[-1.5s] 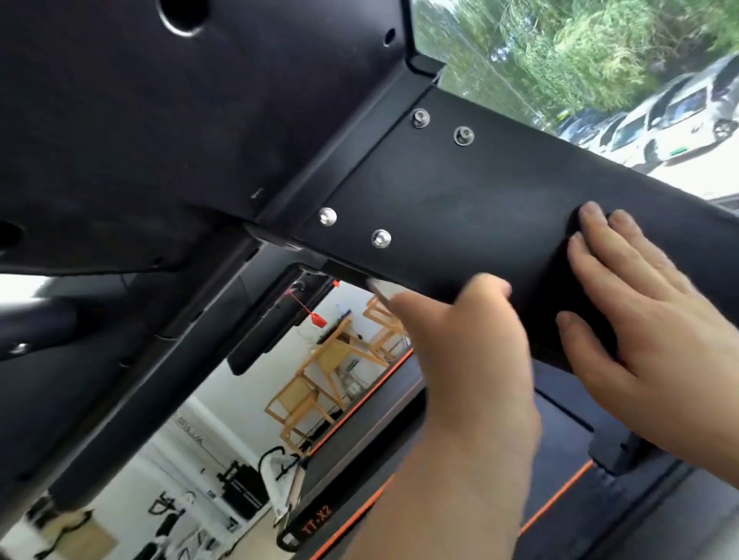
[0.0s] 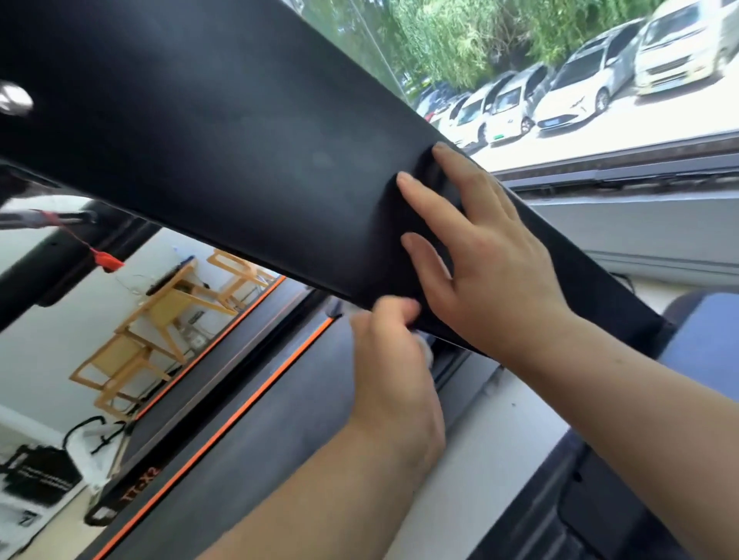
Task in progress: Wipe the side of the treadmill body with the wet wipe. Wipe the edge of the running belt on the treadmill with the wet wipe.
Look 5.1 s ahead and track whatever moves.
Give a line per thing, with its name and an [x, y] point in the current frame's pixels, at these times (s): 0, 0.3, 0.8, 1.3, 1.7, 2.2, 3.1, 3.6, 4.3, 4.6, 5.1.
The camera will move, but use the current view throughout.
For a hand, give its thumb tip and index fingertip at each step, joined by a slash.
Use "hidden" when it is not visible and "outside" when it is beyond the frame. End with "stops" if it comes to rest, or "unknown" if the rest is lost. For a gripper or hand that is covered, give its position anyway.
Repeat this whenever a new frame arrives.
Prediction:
white wet wipe: [393, 329] [459, 351] [594, 420] [559, 401] [596, 424] [604, 417] [558, 502] [588, 451] [586, 452] [585, 453] outside
left hand: [418, 303]/[418, 301] [549, 371]/[530, 333] [610, 385]/[600, 386] [533, 379]/[528, 365] [584, 406]/[580, 384] [595, 417]/[592, 394] [573, 531]/[569, 471] [611, 484]/[598, 435] [616, 456]/[602, 417] [604, 495]/[585, 442] outside
right hand: [421, 232]/[417, 176] [512, 267]/[509, 215] [647, 344]/[625, 327] [636, 379]/[608, 370] [644, 401]/[615, 382] [631, 435]/[605, 430] [638, 525]/[613, 454] [628, 508]/[613, 448] [636, 520]/[633, 476] [637, 513]/[629, 461] [624, 514]/[628, 461]

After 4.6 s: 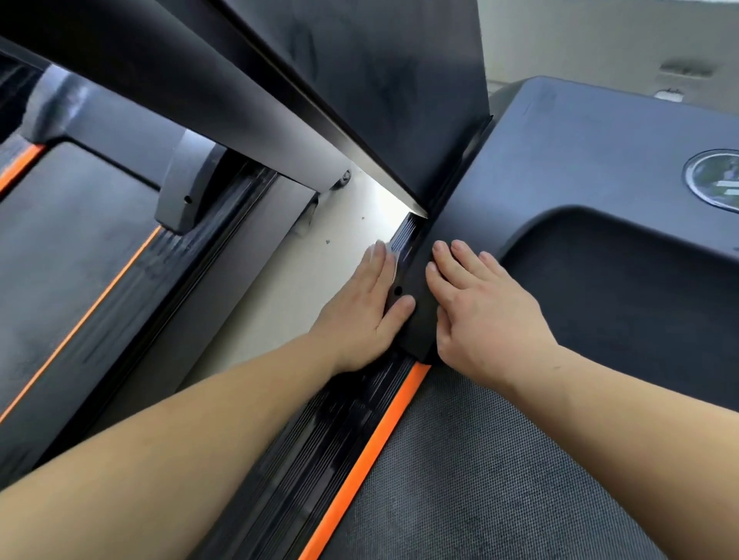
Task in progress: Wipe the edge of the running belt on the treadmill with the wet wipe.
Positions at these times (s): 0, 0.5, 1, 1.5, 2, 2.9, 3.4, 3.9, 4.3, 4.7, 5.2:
white wet wipe: [390, 263] [322, 401] [341, 399] [359, 402] [376, 373] [382, 351] [327, 472] [308, 492] [306, 485] outside [257, 536]
left hand: [407, 299]/[389, 253] [411, 455]/[373, 381] [405, 464]/[389, 391] [372, 418]/[329, 372] [406, 396]/[350, 341] [407, 377]/[357, 325] [343, 500]/[302, 435] [338, 512]/[292, 446] [324, 529]/[289, 450] outside outside/[252, 501]
right hand: [438, 307]/[432, 260] [427, 311]/[432, 260] [419, 321]/[416, 274] [425, 325]/[413, 276] [423, 328]/[419, 277] [479, 380]/[479, 348] [424, 463]/[424, 429] [377, 514]/[369, 468] [325, 520]/[329, 476] [255, 543]/[268, 479] outside/[256, 556]

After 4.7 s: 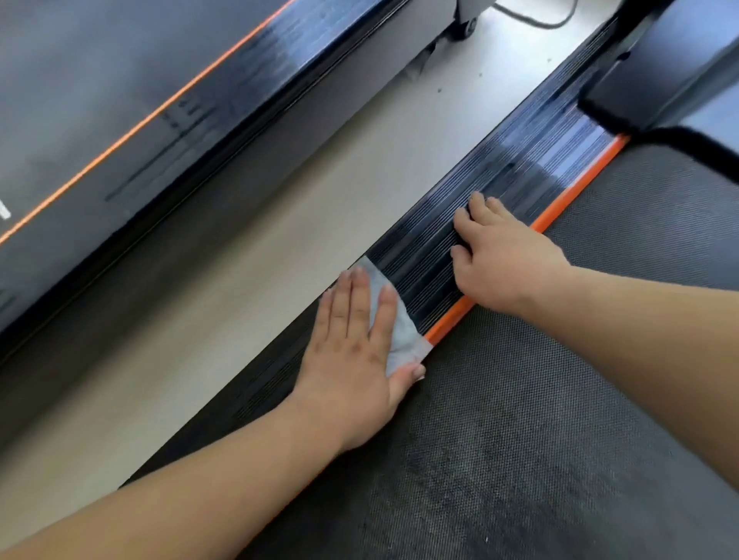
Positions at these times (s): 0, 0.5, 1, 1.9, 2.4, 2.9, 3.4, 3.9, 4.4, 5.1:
white wet wipe: [390, 318] [448, 246] [277, 428] [272, 437] [409, 355] [322, 408] [310, 408] [190, 536] outside outside
left hand: [419, 355]/[383, 281] [479, 288]/[444, 219] [310, 472]/[265, 392] [307, 480]/[256, 398] [429, 341]/[378, 272] [353, 435]/[312, 366] [355, 425]/[291, 371] outside/[166, 493] outside outside
right hand: [455, 244]/[458, 207] [471, 253]/[458, 251] [335, 314]/[321, 299] [327, 318]/[317, 300] [361, 275]/[367, 274] [348, 333]/[345, 315] [308, 380]/[316, 364] [142, 504]/[137, 490] outside outside

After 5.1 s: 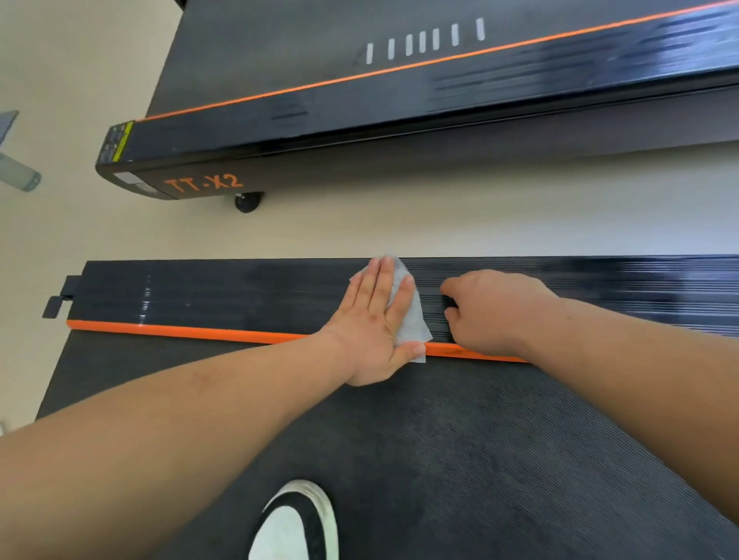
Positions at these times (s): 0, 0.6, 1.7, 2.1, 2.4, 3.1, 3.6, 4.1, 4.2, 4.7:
white wet wipe: [404, 309] [436, 314] [161, 297] [120, 303] [109, 307] [174, 283] [130, 299] [336, 294] [393, 294] [575, 384]
left hand: [421, 341]/[406, 277] [456, 352]/[434, 285] [171, 312]/[161, 272] [119, 318]/[105, 281] [117, 322]/[98, 289] [183, 296]/[163, 264] [135, 301]/[112, 282] [340, 314]/[343, 273] [389, 316]/[405, 281] [598, 352]/[626, 386]
right hand: [453, 309]/[452, 307] [485, 339]/[463, 293] [178, 286]/[185, 275] [156, 289]/[169, 279] [130, 296]/[152, 292] [157, 282]/[165, 273] [168, 293]/[160, 263] [339, 254]/[327, 256] [414, 275]/[393, 273] [658, 475]/[657, 496]

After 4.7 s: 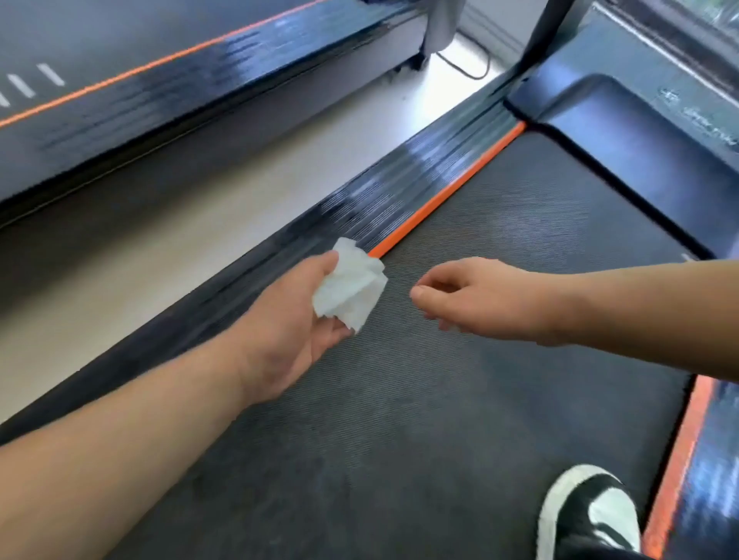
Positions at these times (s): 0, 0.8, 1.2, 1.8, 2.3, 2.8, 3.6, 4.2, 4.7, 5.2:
white wet wipe: [349, 286] [589, 253] [624, 255] [659, 251] outside outside outside outside outside outside
left hand: [342, 256]/[369, 266] [579, 201]/[586, 264] [619, 214]/[604, 245] [670, 228]/[656, 238] outside [728, 315]/[720, 321] [725, 315]/[718, 317] [711, 337]/outside [707, 362]/[736, 338] [686, 392]/outside
right hand: [412, 295]/[422, 308] [607, 237]/[571, 241] [630, 244]/[609, 243] [677, 244]/[657, 247] outside outside [727, 330]/outside [733, 313]/outside [703, 383]/outside [688, 448]/outside

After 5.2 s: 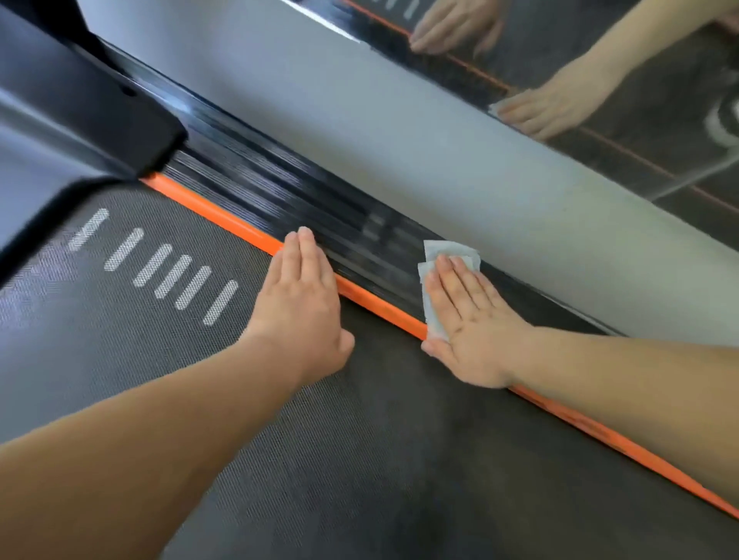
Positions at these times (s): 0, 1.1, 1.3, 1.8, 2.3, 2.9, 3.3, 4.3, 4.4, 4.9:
white wet wipe: [446, 283] [509, 309] [485, 297] [576, 350] [512, 302] [594, 357] [566, 344] [699, 411] [682, 404] outside
left hand: [347, 319]/[313, 237] [482, 402]/[462, 321] [462, 397]/[424, 327] [490, 369]/[483, 299] [463, 374]/[453, 299] [522, 370]/[525, 301] [516, 382]/[531, 309] [647, 430]/[702, 375] [650, 436]/[695, 376] [733, 494]/outside
right hand: [418, 333]/[433, 267] [472, 351]/[496, 288] [450, 339]/[471, 275] [545, 391]/[562, 327] [471, 342]/[495, 276] [557, 402]/[574, 338] [529, 388]/[558, 319] [658, 459]/[687, 383] [643, 449]/[672, 371] outside

